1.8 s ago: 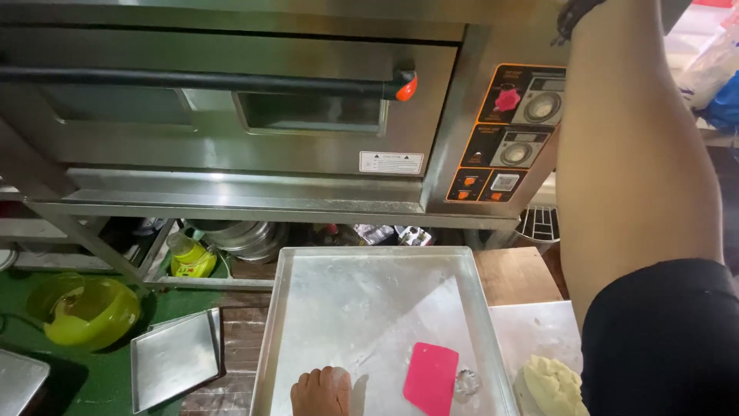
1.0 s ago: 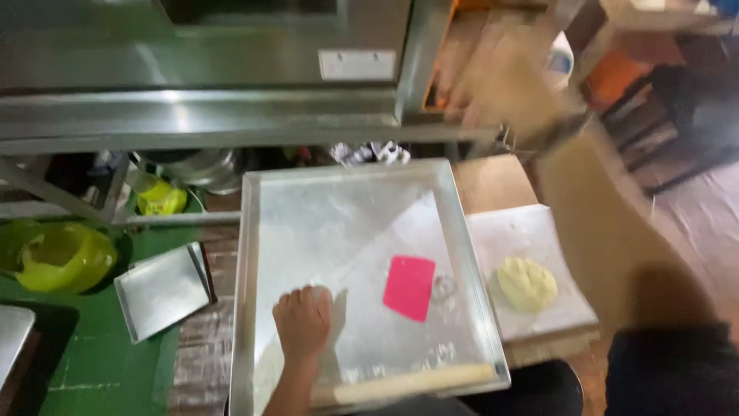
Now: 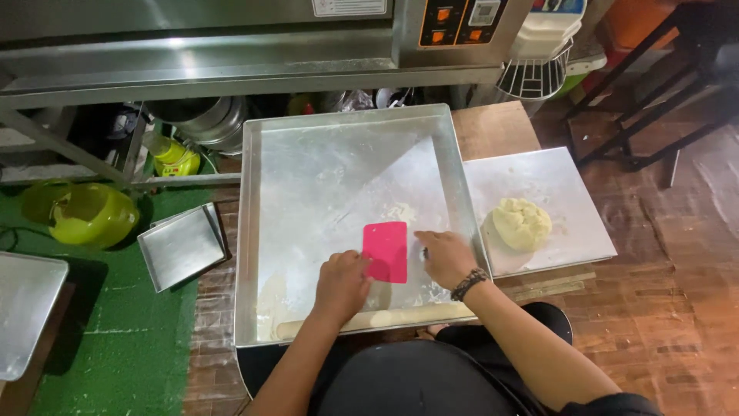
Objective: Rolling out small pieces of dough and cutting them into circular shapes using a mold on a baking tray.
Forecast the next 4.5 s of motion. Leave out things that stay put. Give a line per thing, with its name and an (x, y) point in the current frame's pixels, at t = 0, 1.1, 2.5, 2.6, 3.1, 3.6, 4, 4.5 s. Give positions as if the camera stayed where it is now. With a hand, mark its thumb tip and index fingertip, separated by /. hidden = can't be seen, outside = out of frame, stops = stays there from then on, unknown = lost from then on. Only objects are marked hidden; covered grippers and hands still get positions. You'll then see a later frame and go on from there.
pink plastic dough scraper: (386, 252) (325, 231) stops
round metal cutter mold: (426, 252) (453, 270) stops
small piece of dough: hidden hidden hidden hidden (517, 251) (522, 252) (480, 257) (424, 264)
left hand: (369, 278)/(368, 264) (360, 299)/(354, 291) (365, 305)/(358, 293) stops
right hand: (425, 262)/(416, 237) (503, 239)/(514, 233) (506, 248)/(516, 236) (512, 246)/(517, 237) (517, 256)/(519, 242) (520, 253)/(511, 249) (534, 261)/(516, 239) (426, 266)/(429, 260)

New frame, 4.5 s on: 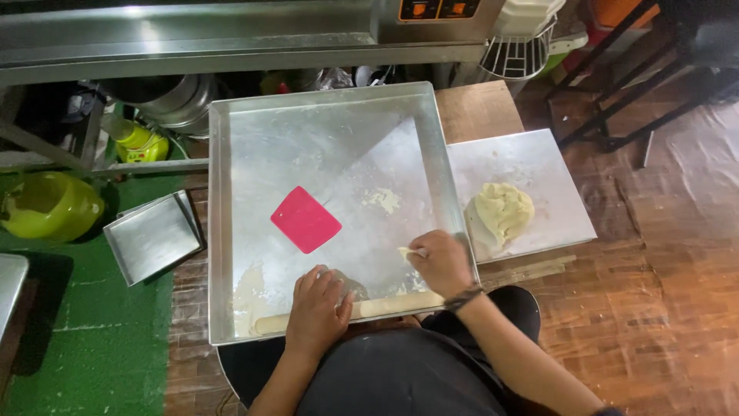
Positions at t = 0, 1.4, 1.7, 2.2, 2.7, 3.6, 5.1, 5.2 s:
small piece of dough: (410, 252) hidden hidden hidden hidden (375, 264) stops
left hand: (349, 295)/(340, 286) (371, 252)/(368, 231) (376, 247)/(387, 220) (376, 259)/(348, 231) (420, 307)/(406, 222) (372, 273)/(375, 261) (373, 276)/(376, 260) (378, 275)/(372, 259)
right hand: (412, 254)/(414, 248) (361, 261)/(357, 258) (389, 237)/(372, 235) (412, 262)/(384, 245) (399, 247)/(354, 228) (386, 270)/(376, 249) (388, 271)/(391, 255) (389, 274)/(388, 257)

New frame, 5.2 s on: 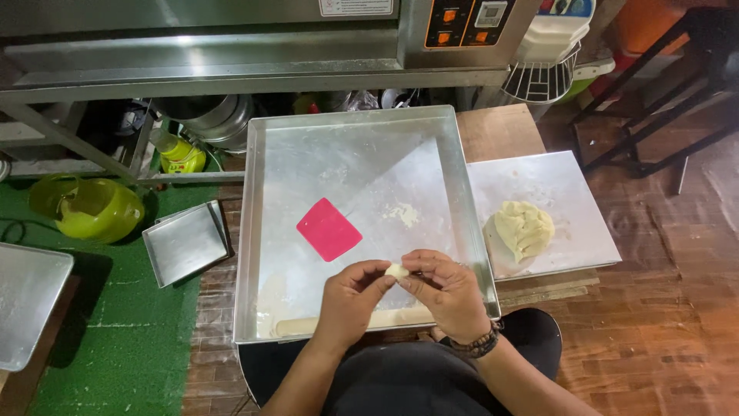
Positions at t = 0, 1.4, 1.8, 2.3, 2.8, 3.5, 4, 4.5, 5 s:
left hand: (395, 281)/(389, 266) (392, 285)/(389, 261) (391, 282)/(392, 272) (394, 276)/(393, 266) (391, 278)/(390, 265) (389, 280)/(392, 274) (400, 298)/(401, 278) (389, 294)/(390, 271) (386, 286)/(398, 278)
right hand: (405, 281)/(405, 265) (401, 285)/(397, 277) (398, 285)/(399, 280) (401, 282)/(398, 281) (408, 278)/(402, 267) (408, 290)/(407, 279) (401, 292)/(402, 285) (399, 287)/(394, 280) (401, 290)/(399, 272)

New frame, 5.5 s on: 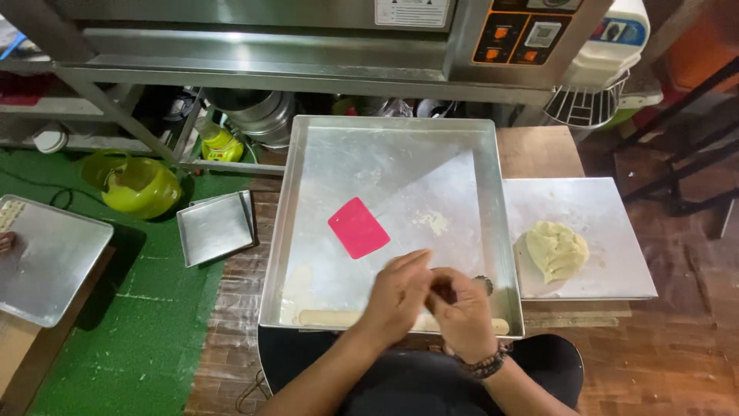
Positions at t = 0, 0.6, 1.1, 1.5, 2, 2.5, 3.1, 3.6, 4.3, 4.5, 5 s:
left hand: (425, 274)/(433, 259) (477, 374)/(483, 280) (479, 351)/(482, 270) (470, 320)/(472, 263) (485, 343)/(483, 263) (469, 328)/(467, 253) (451, 306)/(468, 249) (466, 316)/(463, 242) (479, 321)/(467, 247) (467, 312)/(467, 241) (471, 321)/(475, 258)
right hand: (420, 291)/(426, 281) (495, 249)/(447, 214) (451, 269)/(412, 240) (456, 257)/(425, 239) (465, 254)/(438, 243) (468, 251)/(443, 244) (475, 244)/(449, 240) (476, 229)/(440, 226) (454, 264)/(429, 242) (481, 318)/(479, 250) (460, 264)/(442, 221)

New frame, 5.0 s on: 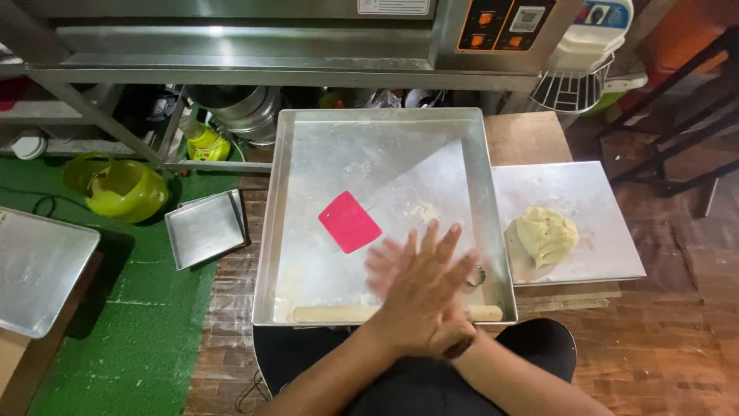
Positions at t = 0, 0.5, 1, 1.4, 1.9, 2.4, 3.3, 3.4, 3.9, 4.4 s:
wooden rolling pin: (397, 313) (397, 313) (397, 313) (397, 313) (397, 313) (398, 312) (399, 299) (398, 296) (389, 297) (400, 273)
small piece of dough: hidden hidden hidden hidden (427, 263) (426, 264) (421, 279) stops
left hand: (466, 312)/(468, 249) (470, 313)/(460, 234) (468, 309)/(469, 239) (403, 251)/(383, 211) (387, 274)/(382, 262) (393, 317)/(390, 311) (399, 317)/(396, 301) (402, 313)/(393, 301) (423, 306)/(421, 294) (334, 292)/(304, 282)
right hand: (454, 255)/(435, 213) (432, 244)/(403, 218) (420, 250)/(385, 236) (406, 268)/(400, 256) (424, 271)/(424, 257) (431, 276)/(430, 262) (452, 285)/(454, 270) (447, 302)/(447, 283) (448, 306)/(444, 287) (453, 291)/(451, 274)

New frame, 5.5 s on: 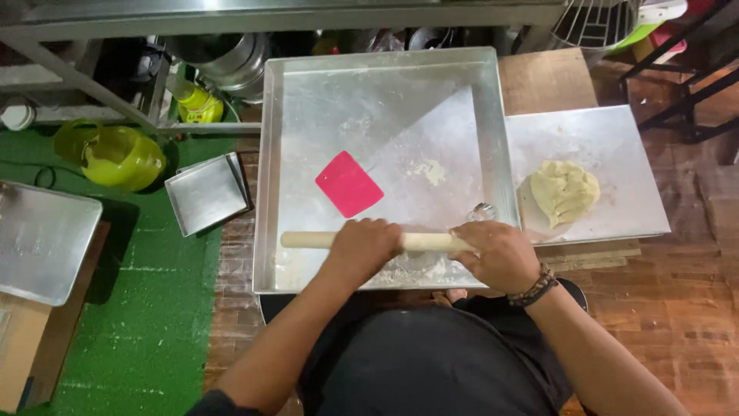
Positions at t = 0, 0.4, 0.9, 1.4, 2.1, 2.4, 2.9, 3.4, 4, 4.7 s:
wooden rolling pin: (396, 242) (400, 254) (400, 249) (398, 228) (400, 242) (400, 251) (401, 229) (400, 243) (394, 225) (399, 240)
left hand: (399, 247)/(394, 242) (391, 268)/(377, 252) (397, 259)/(378, 238) (395, 217)/(383, 189) (398, 241)/(385, 212) (398, 255)/(388, 227) (398, 212)/(386, 183) (397, 241)/(386, 210) (381, 202)/(365, 178) (394, 238)/(383, 211)
right hand: (457, 253)/(454, 232) (449, 261)/(449, 244) (440, 236)/(444, 210) (437, 202)/(444, 183) (438, 230)/(448, 203) (442, 247)/(450, 218) (442, 203)/(453, 178) (443, 233)/(451, 205) (429, 186)/(440, 163) (446, 227)/(455, 200)

